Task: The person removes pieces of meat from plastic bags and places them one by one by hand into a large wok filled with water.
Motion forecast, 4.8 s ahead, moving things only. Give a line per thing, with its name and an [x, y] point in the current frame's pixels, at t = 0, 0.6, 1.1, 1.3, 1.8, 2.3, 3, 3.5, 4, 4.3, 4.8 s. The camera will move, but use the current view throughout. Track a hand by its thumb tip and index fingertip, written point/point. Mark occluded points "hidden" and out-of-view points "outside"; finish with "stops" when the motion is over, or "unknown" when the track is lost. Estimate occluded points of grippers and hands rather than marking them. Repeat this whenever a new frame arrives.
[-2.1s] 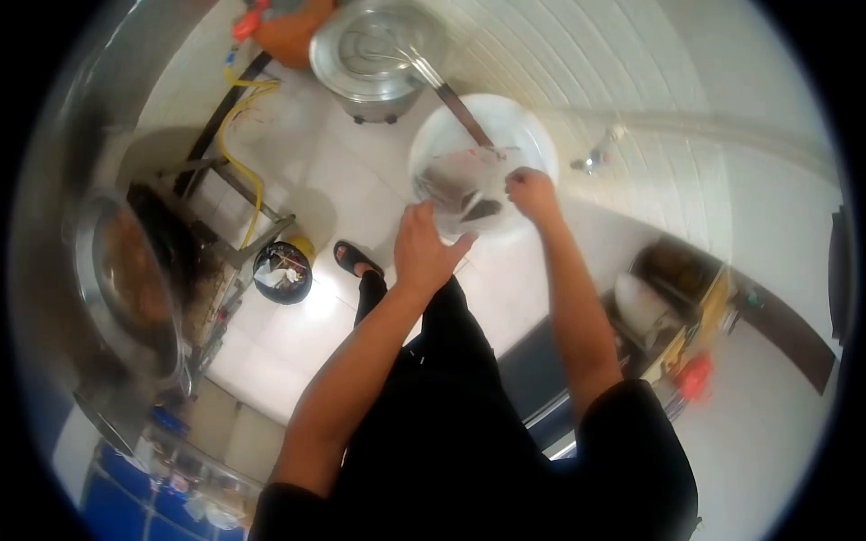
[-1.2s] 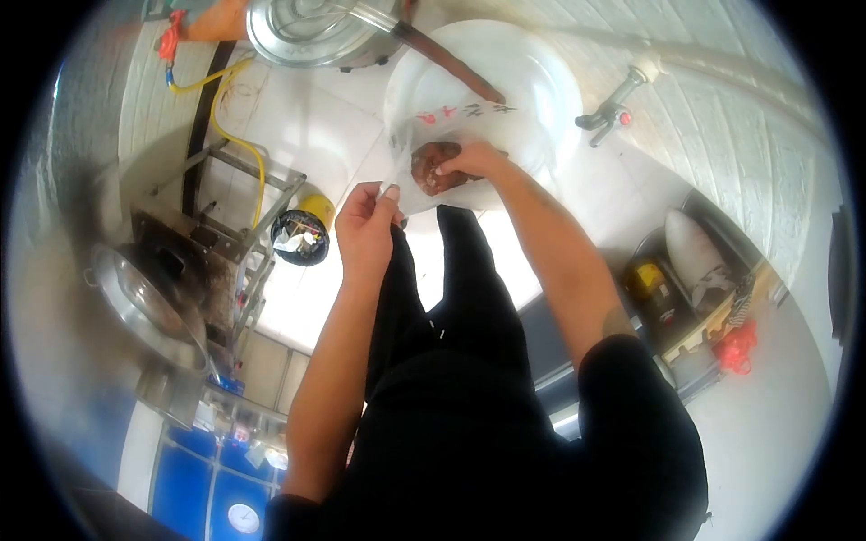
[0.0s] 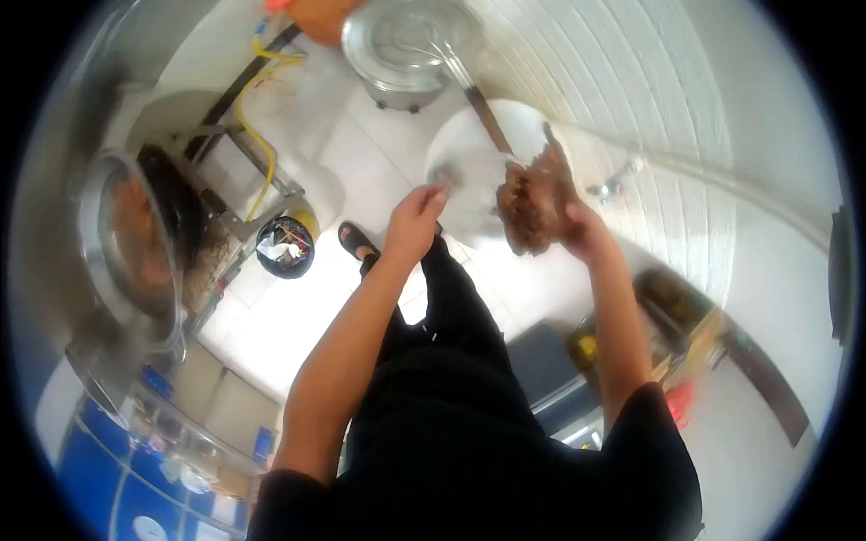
translucent plastic bag with printed characters: [467, 192] [472, 194] [472, 194] [472, 194] [472, 194] [472, 194] [486, 198] [490, 199] [503, 197] [499, 190] [488, 190]
large reddish-brown chunk of meat: [534, 200] [129, 300] [144, 306] [140, 304] [141, 289] stops
left hand: [440, 197]/[442, 191] [312, 371]/[314, 368] [370, 409]/[376, 406] [355, 404]/[362, 400] [296, 392]/[303, 391] [405, 264]/[392, 243] [484, 200]/[482, 196] [477, 191]/[474, 187] [469, 201]/[469, 197] [472, 201]/[472, 199] [466, 195]/[466, 193]
right hand: [570, 208]/[543, 187] [117, 324]/[112, 262] [148, 322]/[122, 296] [145, 316]/[119, 293] [106, 224]/[103, 206] [544, 207]/[541, 200] [490, 220]/[493, 215] [494, 204]/[495, 202] [461, 195]/[468, 183] [456, 202]/[462, 191] [474, 198]/[484, 192]

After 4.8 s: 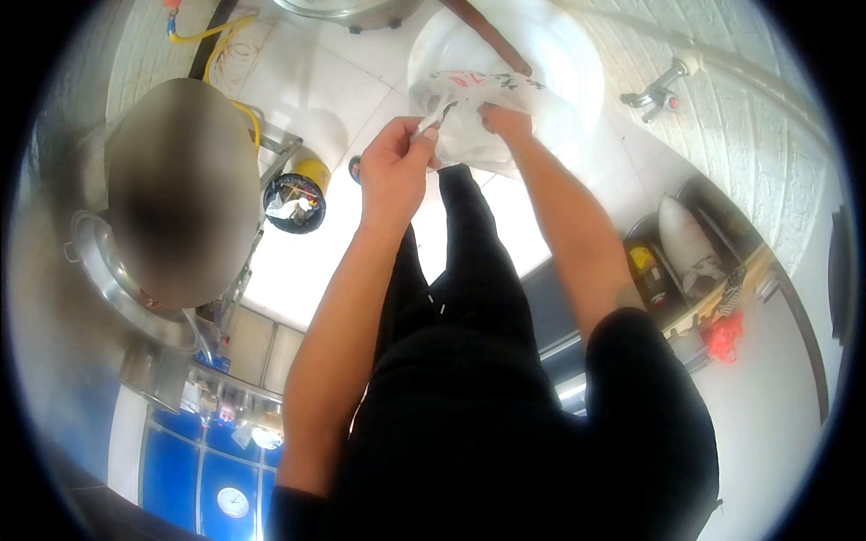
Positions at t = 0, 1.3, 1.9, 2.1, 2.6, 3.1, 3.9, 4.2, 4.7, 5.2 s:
translucent plastic bag with printed characters: [474, 115] [367, 187] [381, 144] [431, 159] [483, 106] [472, 97] [362, 279] [362, 279] hidden hidden
small brown lump of meat: hidden hidden [423, 102] [423, 102] [423, 102] [341, 142] [138, 316] [139, 335] [129, 305] [137, 291]
left hand: [433, 135]/[436, 130] [402, 223]/[399, 191] [436, 170]/[432, 148] [404, 176]/[400, 152] [446, 178]/[445, 150] [444, 162]/[442, 136] [321, 310]/[324, 302] [384, 367]/[385, 367] [430, 375]/[427, 367] [448, 391]/[448, 382]
right hand: [479, 114]/[491, 105] [128, 307]/[110, 301] [91, 337]/[77, 329] [468, 121]/[462, 109] [437, 107]/[443, 94] [452, 104]/[454, 83] [160, 362]/[121, 325] [155, 366]/[125, 348] [131, 326]/[116, 316] [106, 334]/[102, 336]

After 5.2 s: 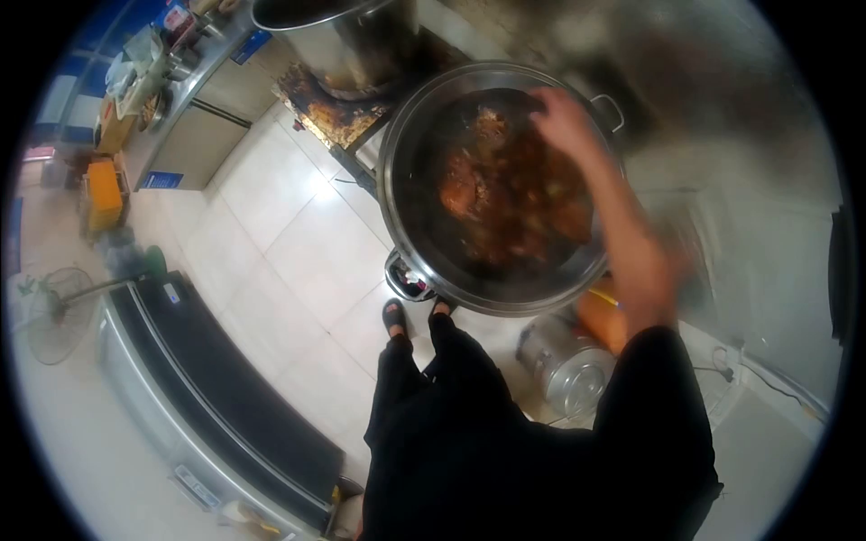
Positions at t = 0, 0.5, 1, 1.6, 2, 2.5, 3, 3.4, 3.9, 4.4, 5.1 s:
large reddish-brown chunk of meat: [463, 187] [463, 187] [455, 191] [449, 199] [454, 201] [460, 189] [449, 185] [443, 191] [489, 202] [509, 214] [494, 201]
left hand: [361, 489]/[362, 484] [341, 438]/[343, 433] [295, 404]/[299, 402] [291, 390]/[295, 390] [301, 394]/[306, 393] [302, 393]/[307, 392] [300, 391]/[304, 390] [296, 388]/[301, 388] [300, 386]/[305, 385] [293, 385]/[297, 385] [296, 376]/[300, 375]
right hand: [536, 114]/[536, 92] [493, 196]/[500, 178] [477, 214]/[483, 192] [448, 214]/[453, 198] [453, 234]/[453, 226] [487, 177]/[500, 169] [474, 183]/[486, 174] [472, 177]/[484, 176] [518, 211]/[534, 219] [551, 214]/[564, 218] [495, 203]/[511, 180]

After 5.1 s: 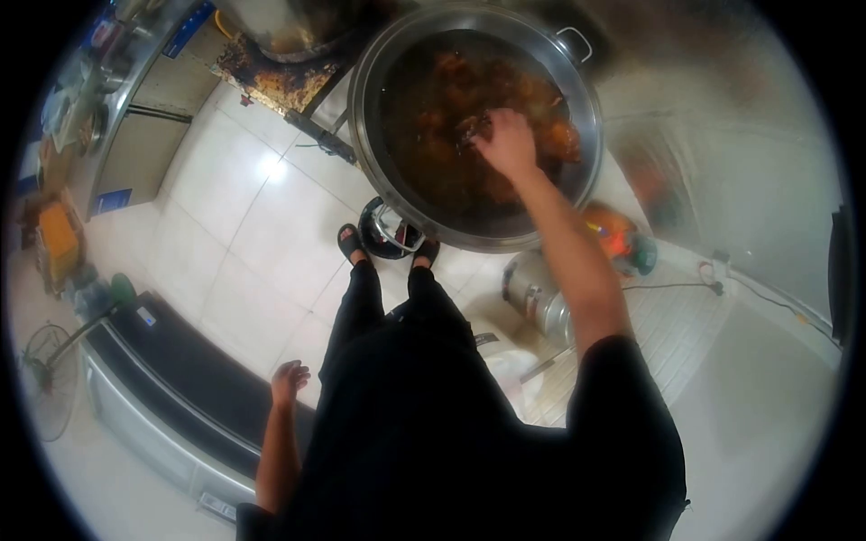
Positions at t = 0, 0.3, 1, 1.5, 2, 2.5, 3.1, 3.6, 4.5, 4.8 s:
large reddish-brown chunk of meat: [479, 135] [473, 138] [466, 127] [492, 123] [510, 131] [484, 136] stops
knobbly tan piece of meat: hidden hidden hidden hidden [529, 86] [530, 117] [518, 104] [514, 107] [531, 110] [539, 107]
left hand: [297, 365]/[300, 363] [298, 364]/[302, 361] [305, 360]/[309, 359] [308, 368]/[311, 365] [303, 358]/[307, 357] [306, 361]/[309, 359] [315, 366]/[318, 364] [301, 359]/[305, 356] [315, 365]/[317, 361] [330, 385]/[328, 378]
right hand: [478, 138]/[491, 114] [471, 147]/[479, 122] [464, 131]/[470, 113] [509, 111]/[514, 102] [540, 123]/[543, 118] [540, 88]/[540, 87] [533, 128]/[531, 122] [512, 119]/[509, 109] [549, 127]/[560, 118] [535, 127]/[540, 119]

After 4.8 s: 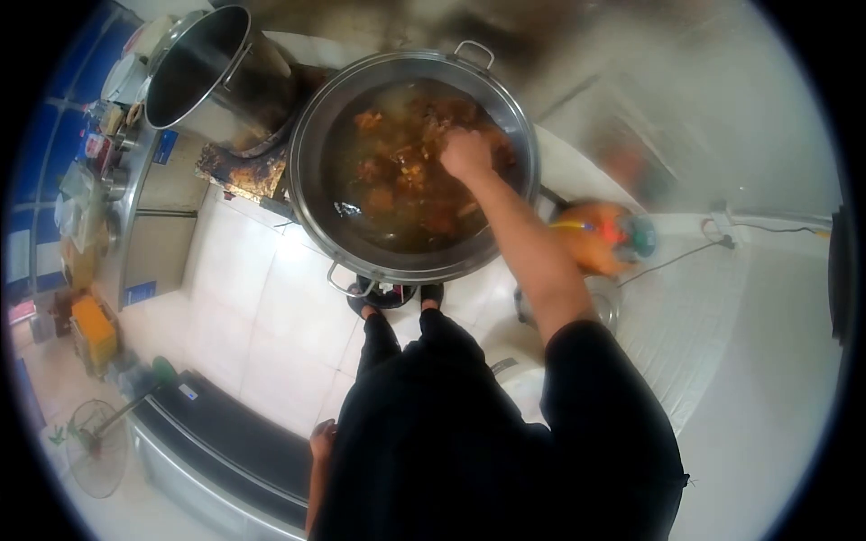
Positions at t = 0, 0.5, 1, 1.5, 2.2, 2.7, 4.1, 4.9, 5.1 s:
pale bony piece of meat: [442, 219] [442, 219] [442, 219] [442, 219] [442, 219] [442, 219] [426, 221] [348, 162] [348, 155]
knobbly tan piece of meat: [441, 133] [446, 146] [442, 151] stops
left hand: [332, 425]/[332, 419] [344, 421]/[346, 420] [357, 428]/[359, 425] [373, 440]/[376, 436] [364, 432]/[366, 429] [365, 432]/[367, 429] [371, 429]/[374, 427] [376, 445]/[378, 441] [377, 448]/[381, 445]
right hand: [446, 151]/[453, 142] [496, 165]/[496, 163] [455, 138]/[465, 134] [454, 150]/[455, 138] [508, 173]/[499, 168] [489, 200]/[484, 195] [465, 201]/[470, 188] [368, 131]/[383, 125] [418, 54]/[420, 61]

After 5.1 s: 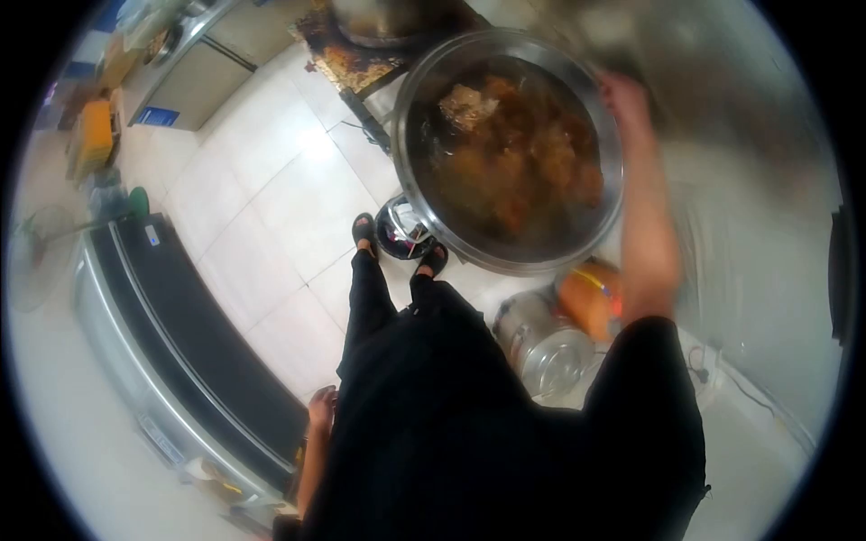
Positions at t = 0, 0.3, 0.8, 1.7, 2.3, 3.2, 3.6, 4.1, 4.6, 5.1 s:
flat orange-brown piece of meat: [586, 184] [586, 184] [586, 184] [592, 186] [599, 194] [585, 181] [581, 179] [574, 193] [524, 184] [527, 202]
left hand: [331, 389]/[334, 388] [324, 362]/[327, 360] [319, 365]/[322, 363] [323, 368]/[323, 364] [318, 366]/[321, 363] [317, 382]/[319, 381] [321, 387]/[324, 383] [329, 375]/[331, 372] [331, 363]/[333, 361] [327, 370]/[330, 367]
right hand: [603, 74]/[597, 80] [646, 140]/[648, 141] [590, 172]/[592, 171] [607, 194]/[608, 192] [554, 207]/[566, 182] [597, 200]/[597, 200] [596, 196]/[595, 195] [574, 221]/[576, 215] [506, 182]/[510, 187] [482, 222]/[483, 222]

